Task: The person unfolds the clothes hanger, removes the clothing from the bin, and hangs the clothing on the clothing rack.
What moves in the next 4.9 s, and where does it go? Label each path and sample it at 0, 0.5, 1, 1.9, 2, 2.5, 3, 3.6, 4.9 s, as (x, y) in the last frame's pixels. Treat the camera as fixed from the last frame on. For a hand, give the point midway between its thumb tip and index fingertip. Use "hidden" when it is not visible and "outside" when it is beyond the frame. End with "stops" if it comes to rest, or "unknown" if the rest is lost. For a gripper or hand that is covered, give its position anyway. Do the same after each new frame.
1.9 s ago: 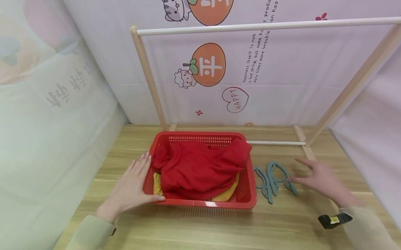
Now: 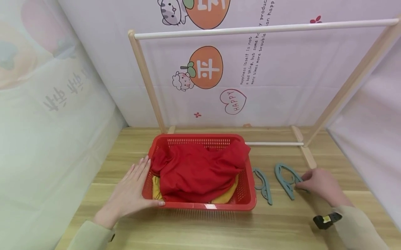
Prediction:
teal folding clothes hanger: (287, 178) (288, 179) (289, 176) (284, 150) (283, 147) (271, 138) (252, 131) (230, 133) (212, 138)
right hand: (303, 184) (303, 185) (304, 180) (299, 155) (297, 152) (284, 144) (266, 136) (245, 137) (226, 141)

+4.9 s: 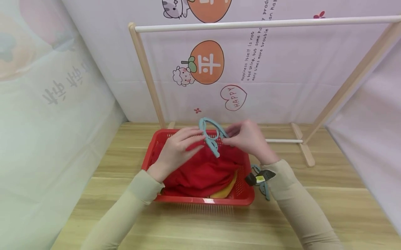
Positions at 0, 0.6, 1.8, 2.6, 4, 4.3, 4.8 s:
teal folding clothes hanger: (212, 134) (211, 137) (206, 134) (208, 130) (211, 114) (212, 116) (211, 118)
left hand: (208, 142) (203, 138) (204, 133) (194, 123) stops
right hand: (227, 138) (221, 136) (219, 130) (236, 122) (240, 123) (241, 126) (242, 129)

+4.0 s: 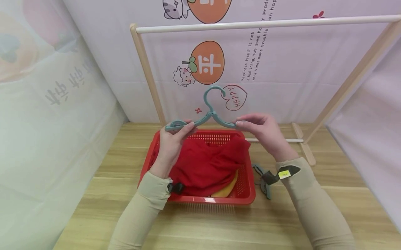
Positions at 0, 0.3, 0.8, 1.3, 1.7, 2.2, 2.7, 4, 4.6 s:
teal folding clothes hanger: (212, 114) (212, 115) (212, 117) (208, 113) (205, 108) (204, 109) (207, 112) (197, 102) (200, 106)
left hand: (196, 124) (196, 124) (196, 125) (191, 121) (189, 119) (187, 119) (190, 121) (184, 116) (186, 117)
right hand: (241, 122) (242, 125) (243, 129) (253, 119) (262, 114) (258, 114) (260, 116) (267, 115) (255, 119)

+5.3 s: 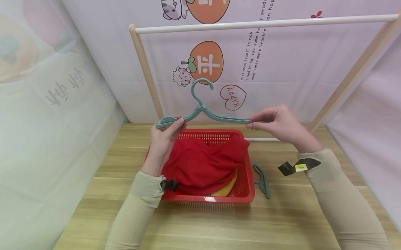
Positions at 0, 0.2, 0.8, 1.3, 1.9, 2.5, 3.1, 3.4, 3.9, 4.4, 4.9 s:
teal folding clothes hanger: (202, 108) (204, 108) (206, 109) (208, 110) (213, 108) (212, 113) (216, 108) (220, 104) (228, 94) (230, 96) (243, 106)
left hand: (185, 119) (179, 117) (179, 118) (180, 119) (162, 114) (159, 105) (155, 106) (152, 107) (154, 111) (157, 114) (170, 116)

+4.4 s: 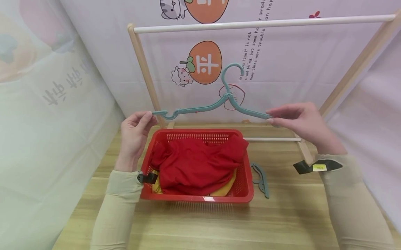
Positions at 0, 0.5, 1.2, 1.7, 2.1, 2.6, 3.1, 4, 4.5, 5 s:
teal folding clothes hanger: (229, 96) (242, 106) (248, 109) (269, 107) (269, 109) (267, 112) (265, 114) (265, 115) (268, 115) (273, 117)
left hand: (156, 113) (169, 116) (179, 115) (194, 121) (201, 135) (198, 141) (199, 146) (195, 146) (192, 134) (187, 120)
right hand: (272, 117) (248, 108) (251, 108) (271, 106) (272, 109) (269, 111) (268, 113) (268, 115) (270, 115) (276, 118)

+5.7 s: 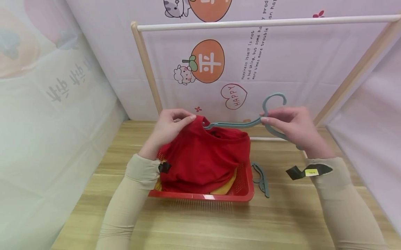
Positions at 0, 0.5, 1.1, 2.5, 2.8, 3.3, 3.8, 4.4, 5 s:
teal folding clothes hanger: (264, 119) (255, 117) (238, 120) (241, 119) (234, 119) (231, 117) (215, 101) (207, 99) (202, 100)
red shirt: (202, 155) (204, 155) (205, 157) (204, 158) (204, 157) (205, 155) (202, 149) (198, 147) (197, 147)
left hand: (199, 117) (205, 118) (218, 122) (215, 127) (222, 127) (223, 123) (209, 111) (201, 109) (195, 110)
right hand: (267, 119) (259, 116) (242, 120) (245, 118) (238, 119) (237, 116) (242, 122) (241, 132) (248, 139)

